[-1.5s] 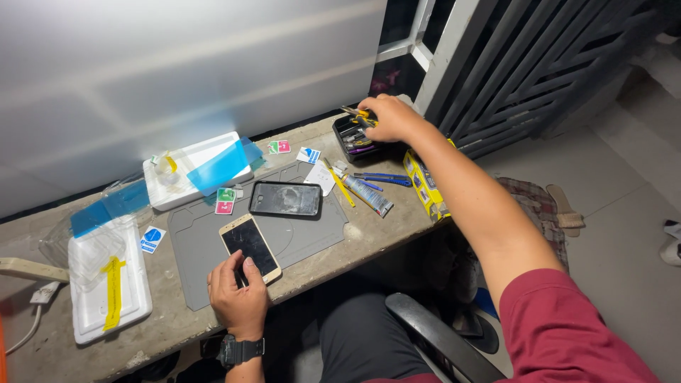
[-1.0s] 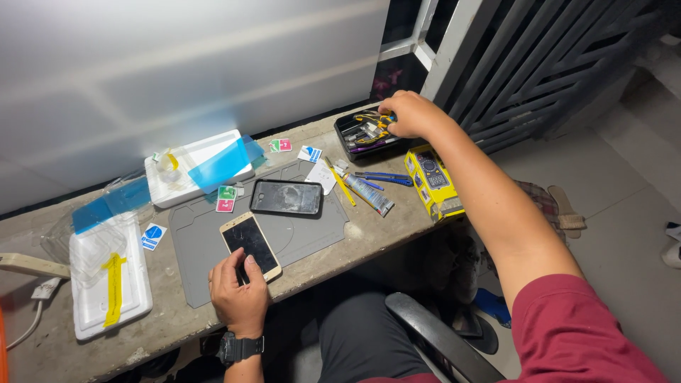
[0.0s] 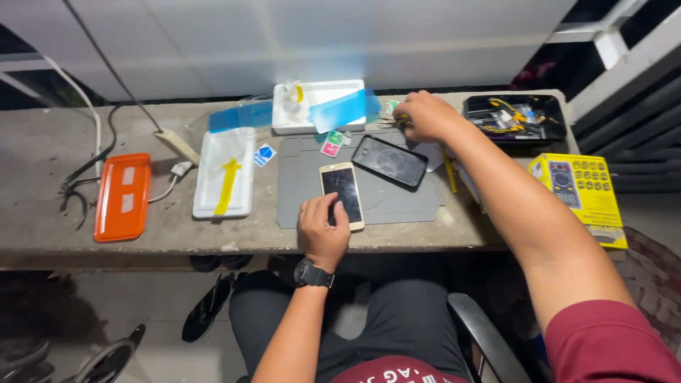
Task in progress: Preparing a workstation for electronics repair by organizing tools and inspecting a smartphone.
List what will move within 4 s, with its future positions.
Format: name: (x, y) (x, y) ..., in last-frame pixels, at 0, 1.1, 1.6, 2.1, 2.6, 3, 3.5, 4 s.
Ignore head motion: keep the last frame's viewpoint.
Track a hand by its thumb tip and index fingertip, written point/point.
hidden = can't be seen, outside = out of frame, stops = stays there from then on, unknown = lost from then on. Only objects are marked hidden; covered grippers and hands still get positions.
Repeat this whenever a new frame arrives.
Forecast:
yellow-black long-nose pliers: (398, 121) (412, 121) stops
yellow-black cutting pliers: (507, 115) (507, 115) (501, 103) (409, 96) (421, 106) stops
left hand: (338, 203)/(337, 196) (339, 206)/(339, 199) (337, 207)/(338, 201) (373, 226)/(364, 217) (372, 224)/(363, 219) (371, 226)/(365, 217) stops
right hand: (408, 133)/(396, 116) (505, 123)/(494, 124) (500, 116)/(499, 119) (420, 117)/(420, 111) (398, 146)/(394, 135) (378, 190)/(374, 188) (384, 183)/(381, 181) (386, 182)/(379, 178)

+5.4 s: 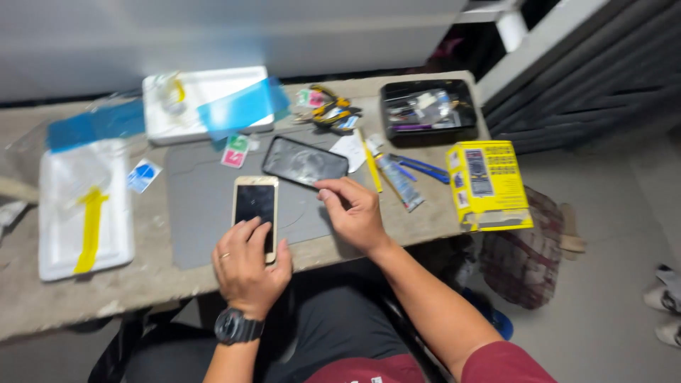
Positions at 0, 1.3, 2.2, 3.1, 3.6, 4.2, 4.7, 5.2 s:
black phone case: (305, 164) (305, 164) (305, 164) (305, 164) (305, 164) (305, 164) (305, 164) (285, 150)
purple precision knife: (411, 127) (407, 129) (417, 102) (411, 103) (446, 87) (367, 172) (354, 174) (319, 171)
metal tweezers: hidden hidden hidden (398, 112) (405, 96) (358, 173) hidden hidden
clear plastic knife cap: hidden hidden (383, 124) (418, 134) (436, 140) (372, 206) hidden hidden
right hand: (324, 191)/(315, 186) (401, 149)/(414, 130) (440, 83)/(436, 80) (401, 114)/(398, 100) (416, 80)/(419, 80) (359, 181)/(364, 169) (343, 178)/(338, 171) (314, 178)/(314, 174)

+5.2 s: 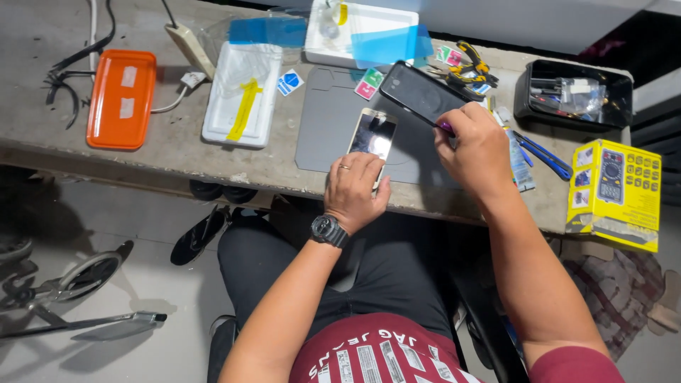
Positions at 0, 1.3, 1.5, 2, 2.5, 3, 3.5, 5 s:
black phone case: (424, 96) (378, 45) stops
purple precision knife: (446, 127) (449, 147) (451, 146) (432, 149) (462, 125) (435, 147) (439, 149) (432, 141)
clear plastic knife cap: hidden (423, 162) (420, 159) (391, 167) hidden hidden hidden (292, 146)
left hand: (389, 177)/(383, 162) (387, 171)/(365, 137) (384, 171)/(365, 134) (398, 168)/(398, 163) (327, 160)/(332, 163) (292, 142)/(286, 132) (305, 144)/(292, 129) (381, 145)/(386, 120)
right hand: (440, 131)/(442, 126) (458, 130)/(441, 118) (429, 146)/(425, 141) (414, 145)/(409, 148) (452, 118)/(436, 125) (422, 136)/(414, 134) (419, 144)/(423, 134) (410, 145)/(411, 139)

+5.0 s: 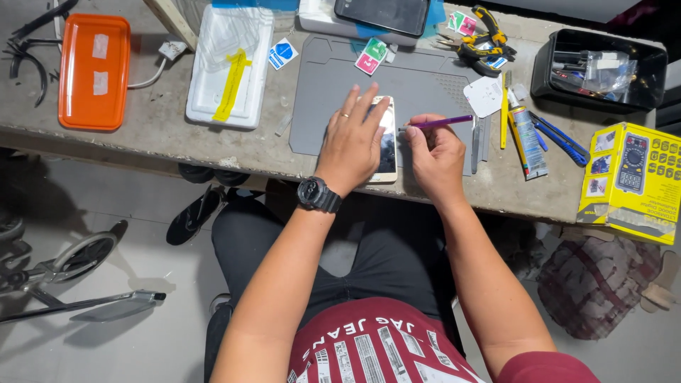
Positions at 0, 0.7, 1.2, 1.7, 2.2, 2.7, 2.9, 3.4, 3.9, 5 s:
purple precision knife: (437, 122) (432, 123) (431, 123) (429, 126) (422, 120) (422, 114) (423, 115) (424, 123) (427, 131) (429, 143)
right hand: (413, 127)/(414, 120) (409, 127)/(407, 122) (408, 132)/(405, 128) (407, 133)/(406, 128) (406, 132)/(404, 128) (406, 130)/(403, 126) (407, 132)/(403, 128) (407, 139)/(404, 136) (408, 141)/(404, 139) (410, 153)/(405, 153)

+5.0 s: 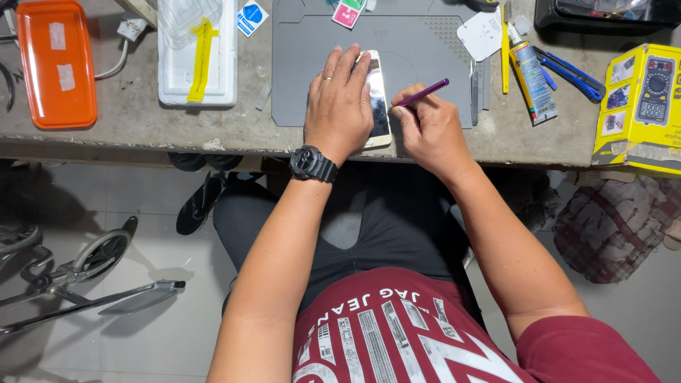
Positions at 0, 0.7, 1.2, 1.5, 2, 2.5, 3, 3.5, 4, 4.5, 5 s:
purple precision knife: (420, 95) (422, 104) (423, 108) (424, 109) (422, 111) (420, 101) (417, 99) (429, 128) (425, 124) (419, 117) (419, 113)
right hand: (400, 109)/(395, 110) (400, 116)/(395, 118) (401, 122)/(396, 122) (402, 123)/(397, 123) (403, 125)/(400, 124) (404, 119)/(395, 123) (402, 121)/(396, 123) (401, 136)/(399, 137) (401, 135)/(398, 133) (399, 125)/(397, 121) (398, 120)/(396, 115)

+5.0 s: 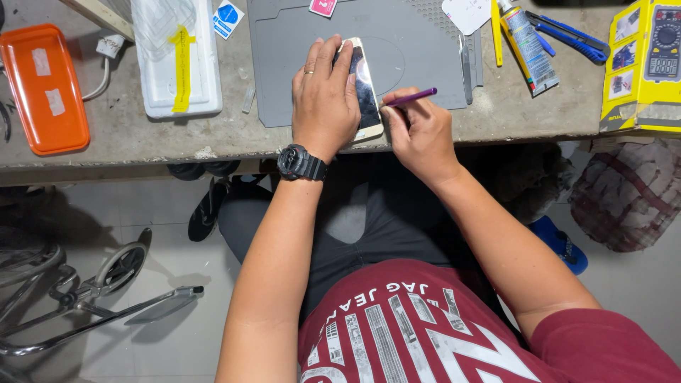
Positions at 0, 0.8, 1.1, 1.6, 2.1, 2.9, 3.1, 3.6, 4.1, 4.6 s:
purple precision knife: (409, 98) (403, 54) (402, 44) (397, 35) (393, 21) (393, 18) (393, 16) (389, 17) (401, 14) (397, 25)
right hand: (388, 107)/(385, 102) (379, 71)/(375, 76) (378, 64)/(374, 67) (375, 56)/(373, 64) (370, 43)/(370, 54) (372, 38)/(368, 37) (374, 37)/(369, 37) (372, 41)/(365, 43) stops

